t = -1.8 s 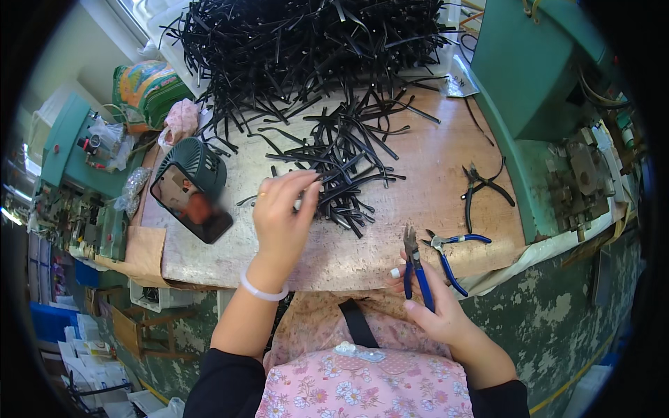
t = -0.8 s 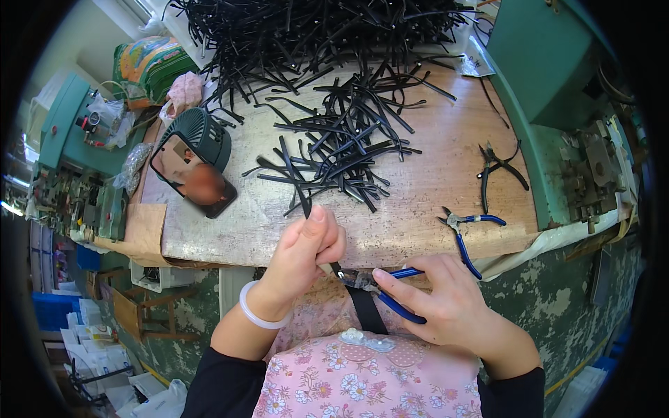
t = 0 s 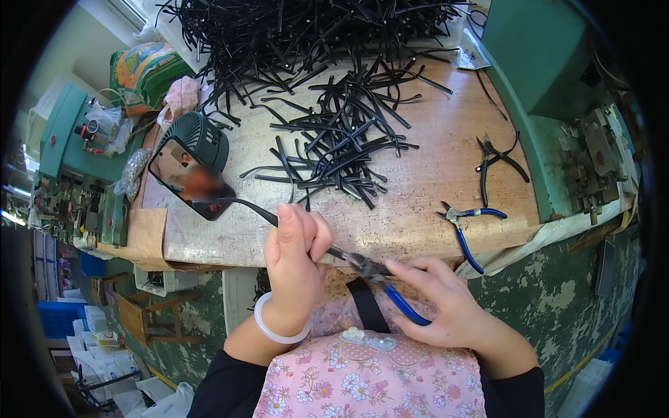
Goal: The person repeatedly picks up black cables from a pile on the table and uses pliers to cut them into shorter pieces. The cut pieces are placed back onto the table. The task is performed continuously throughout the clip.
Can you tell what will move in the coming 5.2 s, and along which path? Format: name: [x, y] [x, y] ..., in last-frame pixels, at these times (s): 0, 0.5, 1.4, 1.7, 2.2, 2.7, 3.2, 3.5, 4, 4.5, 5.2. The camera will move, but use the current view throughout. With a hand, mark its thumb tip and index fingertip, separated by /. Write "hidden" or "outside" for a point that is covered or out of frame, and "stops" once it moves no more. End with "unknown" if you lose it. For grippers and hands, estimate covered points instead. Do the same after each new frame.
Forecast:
blue-handled cutting pliers: [385, 281] [399, 272] [382, 279] [386, 275] [383, 272] [390, 270] [393, 272] [395, 265] [377, 281] [381, 279] [384, 271]
bunch of black plastic strips: [289, 226] [336, 150] [310, 214] [267, 247] [272, 232] [292, 195] [346, 107] [317, 173] [301, 209] [268, 285] [283, 222]
left hand: [275, 201]/[306, 246] [345, 161]/[341, 153] [321, 188]/[318, 239] [268, 225]/[298, 256] [275, 201]/[302, 247] [300, 181]/[315, 174] [359, 106]/[356, 110] [331, 173]/[332, 157] [316, 190]/[307, 247] [265, 260]/[308, 281] [285, 194]/[323, 230]
right hand: [399, 317]/[387, 263] [402, 302]/[394, 247] [401, 307]/[376, 267] [402, 308]/[380, 264] [396, 311]/[380, 260] [396, 303]/[384, 255] [400, 307]/[391, 258] [400, 301]/[394, 247] [394, 312]/[370, 269] [395, 315]/[376, 268] [396, 306]/[379, 260]

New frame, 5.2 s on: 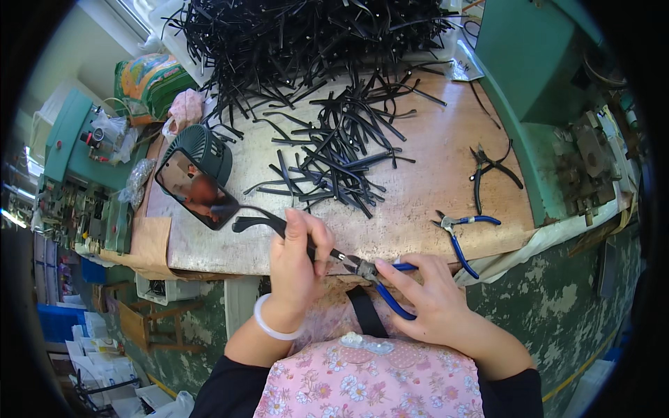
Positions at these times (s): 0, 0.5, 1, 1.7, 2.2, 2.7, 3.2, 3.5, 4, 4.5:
blue-handled cutting pliers: [382, 277] [382, 287] [376, 279] [380, 279] [385, 274] [390, 272] [394, 275] [419, 263] [382, 284] [382, 286]
bunch of black plastic strips: [285, 230] [332, 163] [303, 217] [274, 251] [290, 200] [357, 166] [357, 171] [319, 202] [307, 218] [282, 301]
left hand: [288, 204]/[323, 238] [334, 165]/[336, 149] [318, 192]/[315, 236] [280, 228]/[304, 256] [318, 183]/[335, 170] [358, 171]/[356, 162] [349, 171]/[349, 165] [340, 201]/[339, 191] [325, 203]/[318, 247] [288, 284]/[312, 286]
right hand: [393, 311]/[376, 266] [395, 319]/[379, 273] [394, 307]/[371, 266] [390, 316]/[373, 268] [393, 308]/[382, 258] [395, 309]/[388, 256] [395, 313]/[396, 253] [399, 308]/[414, 233] [401, 311]/[377, 271] [394, 319]/[374, 273]

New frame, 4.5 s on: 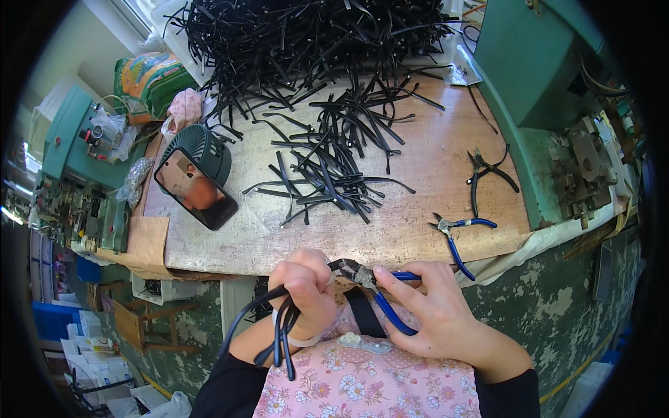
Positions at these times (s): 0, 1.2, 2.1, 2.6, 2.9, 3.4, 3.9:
blue-handled cutting pliers: [379, 286] [388, 291] [390, 283] [387, 286] [380, 291] [406, 294] [381, 290]
bunch of black plastic strips: [282, 301] [378, 191] [307, 220] [277, 254] [271, 303] [273, 243] [333, 176]
left hand: [289, 284]/[311, 286] [363, 186]/[373, 176] [325, 201]/[318, 243] [296, 226]/[311, 263] [272, 286]/[309, 289] [281, 217]/[303, 260] [338, 166]/[318, 169]
right hand: [391, 320]/[372, 273] [394, 321]/[384, 275] [399, 318]/[386, 272] [400, 317]/[381, 278] [391, 321]/[372, 280] [391, 328]/[390, 273] [390, 319]/[378, 277]

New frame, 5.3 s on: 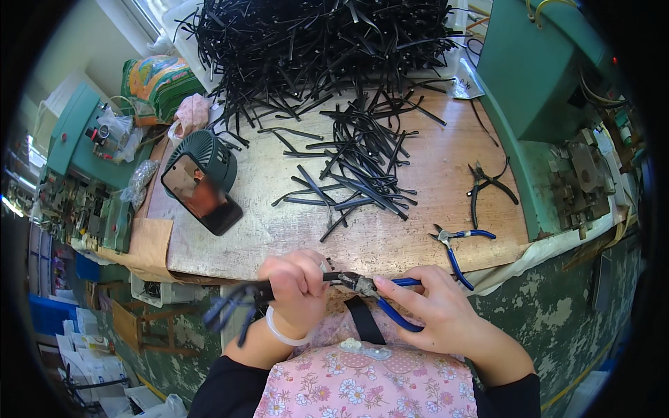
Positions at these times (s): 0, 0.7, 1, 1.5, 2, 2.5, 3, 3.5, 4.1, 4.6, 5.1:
blue-handled cutting pliers: [382, 294] [380, 299] [391, 301] [379, 297] [392, 295] [399, 287] [414, 269] [383, 294] [392, 294] [388, 298] [385, 294]
bunch of black plastic strips: [263, 293] [284, 241] [286, 235] [375, 203] [379, 202] [367, 231] [317, 229] [302, 255] [275, 300] [290, 246] [303, 241]
left hand: [273, 277]/[301, 285] [294, 223]/[309, 261] [288, 215]/[307, 253] [357, 206]/[372, 187] [363, 200]/[368, 197] [353, 229]/[376, 212] [333, 214]/[341, 229] unknown
right hand: [395, 325]/[374, 284] [392, 327]/[374, 287] [388, 328]/[383, 283] [387, 328]/[376, 285] [396, 329]/[390, 280] [401, 326]/[401, 268] [404, 307]/[412, 246] [399, 324]/[378, 286] [402, 323]/[386, 281] [401, 323]/[383, 288] [397, 322]/[385, 283]

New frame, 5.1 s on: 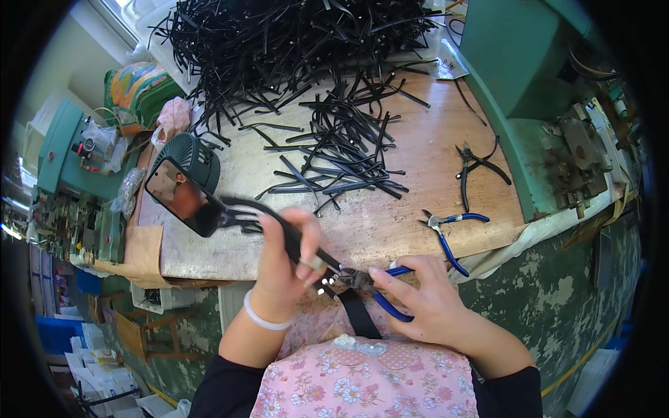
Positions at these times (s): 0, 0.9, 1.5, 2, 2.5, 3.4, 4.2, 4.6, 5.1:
blue-handled cutting pliers: [376, 286] [388, 277] [380, 289] [377, 289] [375, 281] [377, 286] [375, 289] [375, 293] [379, 288]
bunch of black plastic strips: [284, 236] [292, 216] [275, 261] [267, 282] [271, 239] [313, 182] [287, 227] [259, 317] [271, 254]
left hand: [253, 207]/[287, 241] [319, 199]/[316, 215] [298, 237]/[301, 253] [283, 263]/[296, 277] [264, 212]/[286, 200] [291, 189]/[303, 166] [293, 201]/[300, 241] [254, 316]/[288, 303] [260, 223]/[294, 225]
right hand: [392, 314]/[374, 275] [394, 310]/[384, 262] [393, 317]/[371, 277] [388, 320]/[370, 276] [383, 313]/[371, 268] [391, 317]/[375, 272] [392, 314]/[368, 276] [391, 322]/[367, 278] [387, 320]/[377, 269]

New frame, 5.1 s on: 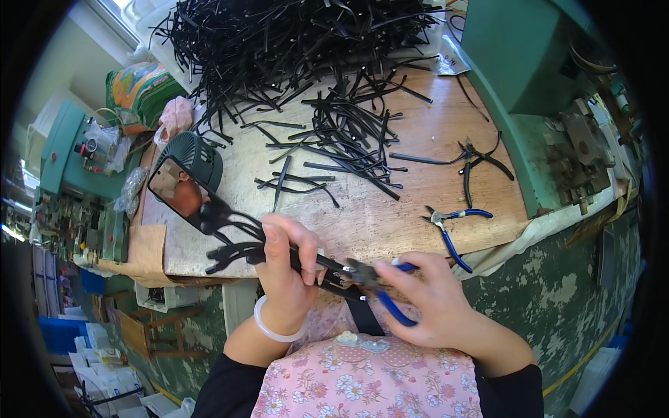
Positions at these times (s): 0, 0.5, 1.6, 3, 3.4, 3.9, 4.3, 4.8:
blue-handled cutting pliers: [380, 284] [386, 301] [379, 283] [394, 295] [383, 292] [376, 300] [385, 288] [377, 283]
bunch of black plastic strips: [272, 251] [444, 176] [293, 221] [272, 246] [265, 249] [279, 200] [276, 198] [288, 227]
left hand: [261, 220]/[294, 222] [420, 169]/[424, 162] [308, 195]/[308, 228] [262, 225]/[286, 251] [250, 229]/[288, 238] [266, 203]/[287, 182] [295, 171]/[300, 179] [316, 220]/[309, 252]
right hand: [389, 316]/[378, 265] [396, 327]/[381, 282] [396, 314]/[372, 271] [401, 325]/[387, 281] [400, 318]/[377, 283] [397, 326]/[371, 290] [402, 317]/[380, 277] [396, 311]/[369, 274]

